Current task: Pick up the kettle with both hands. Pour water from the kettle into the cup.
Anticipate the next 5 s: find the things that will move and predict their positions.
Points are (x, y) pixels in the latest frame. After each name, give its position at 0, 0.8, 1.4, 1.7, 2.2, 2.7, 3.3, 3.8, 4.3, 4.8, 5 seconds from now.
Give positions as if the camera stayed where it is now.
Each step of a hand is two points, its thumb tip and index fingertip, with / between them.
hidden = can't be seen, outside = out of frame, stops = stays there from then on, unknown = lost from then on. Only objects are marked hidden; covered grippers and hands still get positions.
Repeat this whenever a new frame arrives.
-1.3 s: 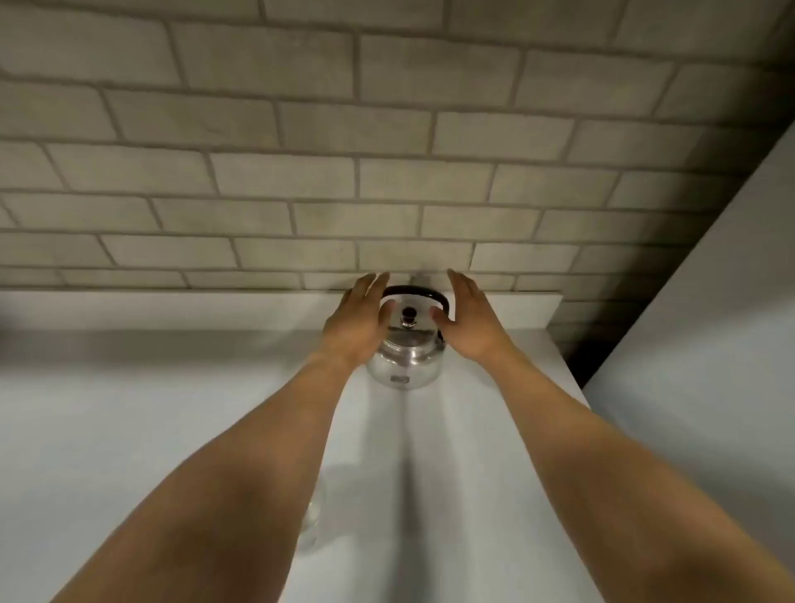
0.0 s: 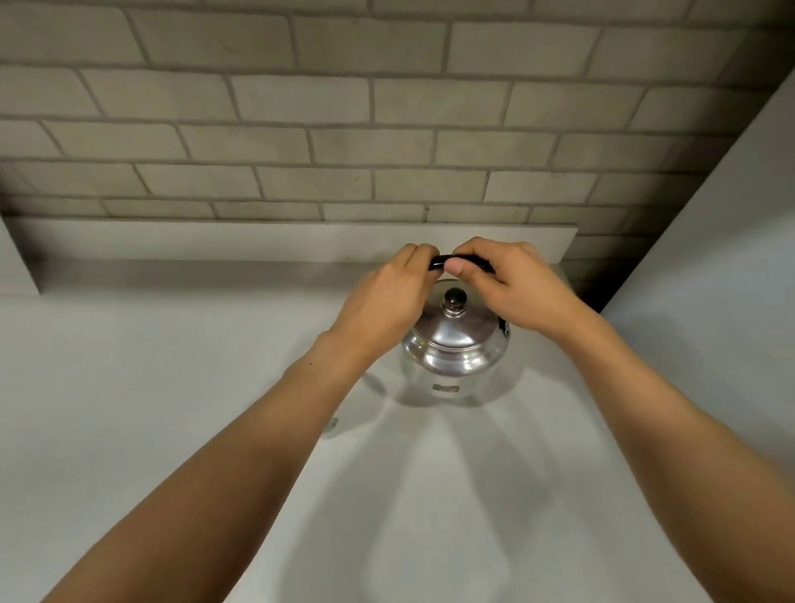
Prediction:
silver kettle with black handle: (455, 333) (461, 383) (438, 387) (438, 381) (445, 370) (449, 368) (450, 357) (449, 354) (448, 353) (449, 345) (447, 343)
left hand: (438, 267)/(431, 253) (462, 439)/(429, 363) (421, 416)/(402, 365) (413, 410)/(392, 363) (409, 399)/(385, 355) (412, 398)/(385, 353) (412, 388)/(384, 346) (408, 382)/(378, 339) (408, 380)/(378, 335) (409, 376)/(377, 333) (406, 373)/(374, 331)
right hand: (453, 260)/(452, 265) (446, 311)/(447, 315) (376, 310)/(389, 308) (346, 316)/(361, 311) (320, 315)/(342, 309) (312, 318)/(336, 311) (302, 318)/(329, 311) (298, 314)/(323, 308) (297, 319)/(323, 313) (292, 316)/(323, 310) (291, 315)/(321, 307)

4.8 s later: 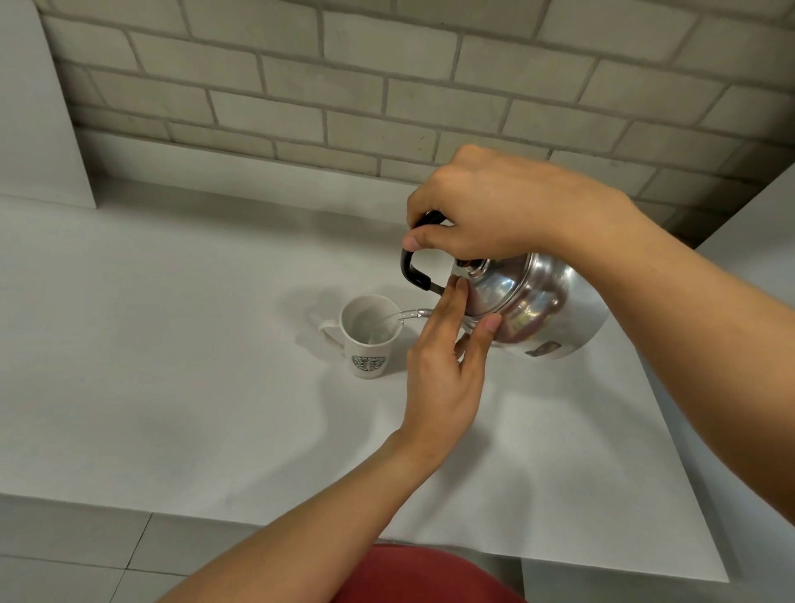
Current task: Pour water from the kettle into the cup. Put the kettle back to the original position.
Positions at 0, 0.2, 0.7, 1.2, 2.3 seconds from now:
silver kettle with black handle: (524, 292) (522, 289) (515, 294) (501, 310) (504, 227)
left hand: (486, 314)/(456, 273) (482, 311)/(453, 271) (476, 315)/(450, 277) (476, 325)/(465, 293) (490, 170)/(498, 159)
right hand: (397, 238)/(417, 240) (396, 237)/(416, 237) (392, 239)/(412, 241) (446, 231)/(450, 231) (553, 189)/(539, 181)

